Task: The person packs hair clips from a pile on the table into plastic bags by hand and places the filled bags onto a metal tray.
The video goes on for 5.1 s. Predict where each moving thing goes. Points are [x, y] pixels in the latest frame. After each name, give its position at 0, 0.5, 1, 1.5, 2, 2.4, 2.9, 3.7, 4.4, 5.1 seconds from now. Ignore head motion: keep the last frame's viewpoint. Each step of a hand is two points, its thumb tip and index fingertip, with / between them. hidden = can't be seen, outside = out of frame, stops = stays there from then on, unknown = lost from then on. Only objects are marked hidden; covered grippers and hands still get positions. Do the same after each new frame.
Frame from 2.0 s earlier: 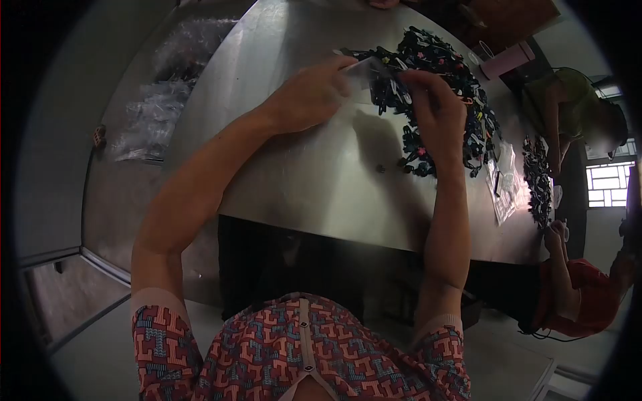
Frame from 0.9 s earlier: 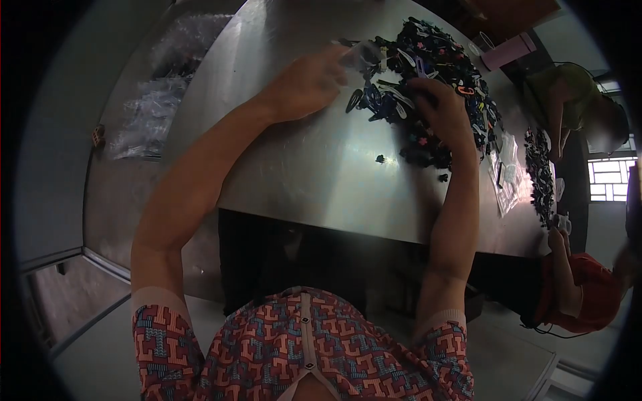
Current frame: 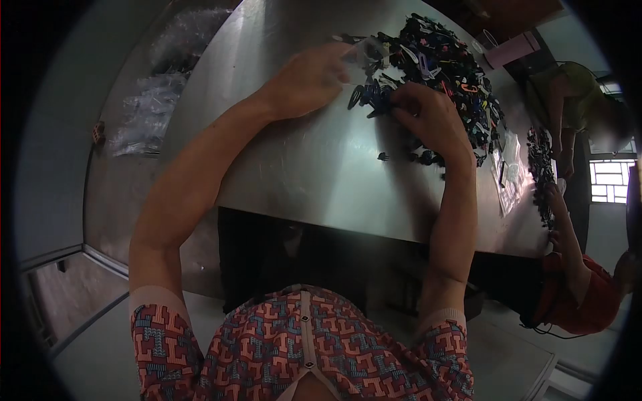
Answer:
small clear plastic bag: [360, 56] [362, 64] [361, 77] [363, 69] [360, 66] [362, 66] [362, 79] [361, 66] [363, 66] [367, 78]
dark hair clip: [391, 102] [410, 90] [369, 78] hidden hidden hidden hidden hidden hidden hidden
dark snap hair clip: hidden hidden hidden [372, 97] [368, 95] [367, 94] [368, 74] hidden hidden hidden
dark snap hair clip: hidden hidden hidden hidden hidden hidden hidden [392, 80] [404, 76] [398, 69]
left hand: [336, 87]/[353, 52] [339, 88]/[356, 53] [339, 98]/[362, 60] [342, 91]/[352, 53] [341, 90]/[354, 51] [342, 91]/[353, 51] [345, 96]/[362, 57] [339, 89]/[353, 55] [340, 91]/[353, 56] [345, 98]/[359, 66]
right hand: [401, 113]/[399, 98] [415, 103]/[412, 85] [379, 91]/[383, 73] [400, 104]/[402, 96] [375, 100]/[377, 88] [376, 101]/[377, 94] [380, 81]/[383, 69] [407, 96]/[402, 86] [410, 80]/[407, 76] [406, 77]/[411, 68]

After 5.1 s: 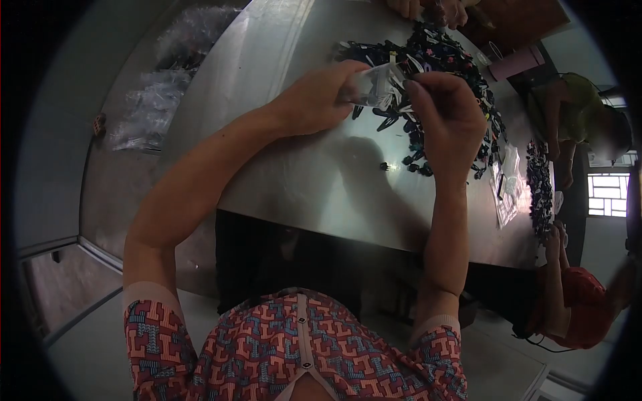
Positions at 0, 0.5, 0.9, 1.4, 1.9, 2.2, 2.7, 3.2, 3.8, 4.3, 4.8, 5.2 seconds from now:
small clear plastic bag: [371, 85] [372, 78] [379, 90] outside [190, 69] [200, 74] [182, 82] hidden hidden hidden hidden hidden
small clear plastic bag: hidden hidden hidden hidden hidden hidden hidden hidden hidden hidden [512, 180] [478, 102]
left hand: [349, 105]/[364, 73] [354, 112]/[373, 73] [367, 115]/[373, 66] [303, 3]/outside [186, 60]/[185, 58] [196, 64]/[195, 65] [181, 76]/[177, 77] [181, 76]/[166, 69] [230, 15]/outside [346, 45]/[343, 26] [344, 58]/[344, 38] [383, 93]/[378, 57]
right hand: [411, 87]/[416, 78] [425, 79]/[435, 55] [382, 101]/[383, 97] [379, 90]/[377, 88] [343, 109]/[341, 105] [340, 107]/[337, 101] [339, 105]/[336, 100] [342, 97]/[339, 92] [455, 94]/[456, 91] [512, 170]/[516, 171] [521, 176]/[526, 178] [493, 94]/[494, 83]

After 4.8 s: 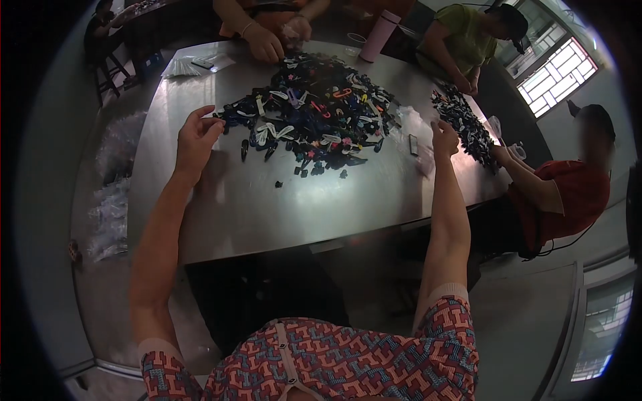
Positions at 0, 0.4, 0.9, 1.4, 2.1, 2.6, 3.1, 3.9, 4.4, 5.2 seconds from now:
small clear plastic bag: [425, 132] [324, 92] [237, 112] [237, 118] [238, 129] [236, 134] [236, 124] [235, 131] [223, 118] [230, 118]
left hand: [218, 123]/[215, 108] [246, 134]/[237, 109] [225, 120]/[232, 116] [233, 128]/[238, 126] [235, 135]/[235, 131] [236, 136]/[236, 132] [244, 141]/[221, 97] [239, 147]/[238, 109] [222, 139]/[219, 101] [225, 145]/[222, 108]
right hand: [431, 123]/[437, 122] [330, 79]/[329, 69] [258, 110]/[264, 91] [265, 110]/[265, 99] [252, 130]/[249, 113] [249, 138]/[248, 131] [251, 128]/[255, 125] [259, 154]/[244, 151] [259, 137]/[252, 130] [282, 107]/[278, 102]

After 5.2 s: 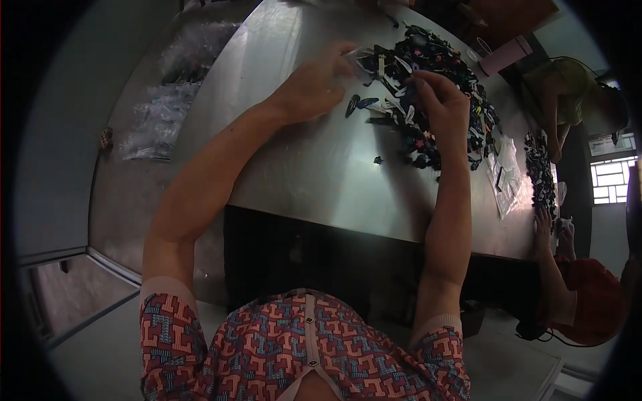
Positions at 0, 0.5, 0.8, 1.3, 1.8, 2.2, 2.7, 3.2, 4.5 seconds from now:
small clear plastic bag: [356, 64] [369, 84] [369, 90] [356, 74] [346, 60] [346, 62] [357, 66] [363, 81] [327, 46]
black oval snap hair clip: [352, 105] [352, 105] [352, 105] [352, 105] [352, 105] [348, 103] [397, 75] [362, 87] hidden
dark blue snap hair clip: [367, 102] [367, 102] [367, 102] [367, 102] [370, 97] [359, 99] [399, 74] [364, 87] hidden
black snap hair clip: [410, 84] [405, 64] [384, 82] hidden hidden hidden hidden hidden hidden
left hand: [338, 91]/[351, 50] [352, 109]/[372, 66] [359, 115]/[375, 69] [351, 103]/[366, 62] [344, 89]/[353, 50] [342, 90]/[354, 50] [339, 94]/[351, 51] [347, 108]/[367, 64] [334, 76]/[340, 37]
right hand: [417, 82]/[412, 74] [415, 75]/[416, 60] [398, 78]/[399, 67] [403, 77]/[403, 64] [378, 102]/[380, 94] [364, 107]/[360, 99] [401, 83]/[405, 76] [371, 92]/[369, 83] [377, 93]/[366, 76]

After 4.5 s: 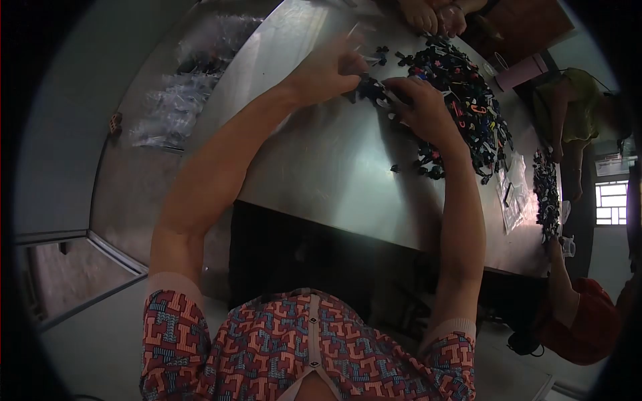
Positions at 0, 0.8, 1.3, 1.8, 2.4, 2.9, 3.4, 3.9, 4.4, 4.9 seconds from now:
small clear plastic bag: [355, 50] [363, 54] [376, 76] [374, 76] [380, 73] outside [208, 80] [223, 78] hidden hidden
dark blue hair clip: [371, 88] [368, 91] [398, 73] hidden hidden hidden hidden hidden hidden hidden
left hand: [359, 81]/[368, 43] [357, 87]/[369, 54] [362, 100]/[377, 61] [375, 110]/[387, 67] [381, 82]/[384, 61] outside [203, 69]/[201, 67] [225, 74]/[222, 74] [226, 80]/[224, 68] [238, 99]/[238, 97]
right hand: [398, 101]/[389, 83] [374, 110]/[371, 95] [402, 82]/[405, 70] [414, 79]/[413, 61] [397, 83]/[396, 81] [368, 96]/[360, 86] [294, 162]/[273, 153] [286, 155]/[262, 145] stops

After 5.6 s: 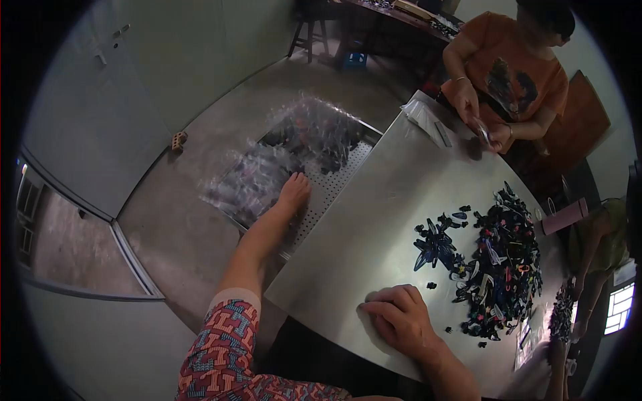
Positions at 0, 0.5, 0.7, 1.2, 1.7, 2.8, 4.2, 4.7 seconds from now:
small clear plastic bag: hidden hidden hidden hidden hidden [540, 317] [480, 272] [477, 287]
left hand: [306, 189]/[305, 185] [312, 198]/[311, 196] [314, 194]/[317, 189] [390, 201]/[401, 191] [468, 249]/[475, 242] [454, 256]/[460, 249] [470, 274]/[469, 267] [469, 292]/[471, 286]
right hand: [379, 315]/[367, 307] [380, 313]/[369, 306] [380, 314]/[370, 309] [393, 318]/[389, 315] [522, 323]/[524, 316] [542, 317]/[553, 316] [498, 278]/[509, 261] [483, 293]/[492, 287]

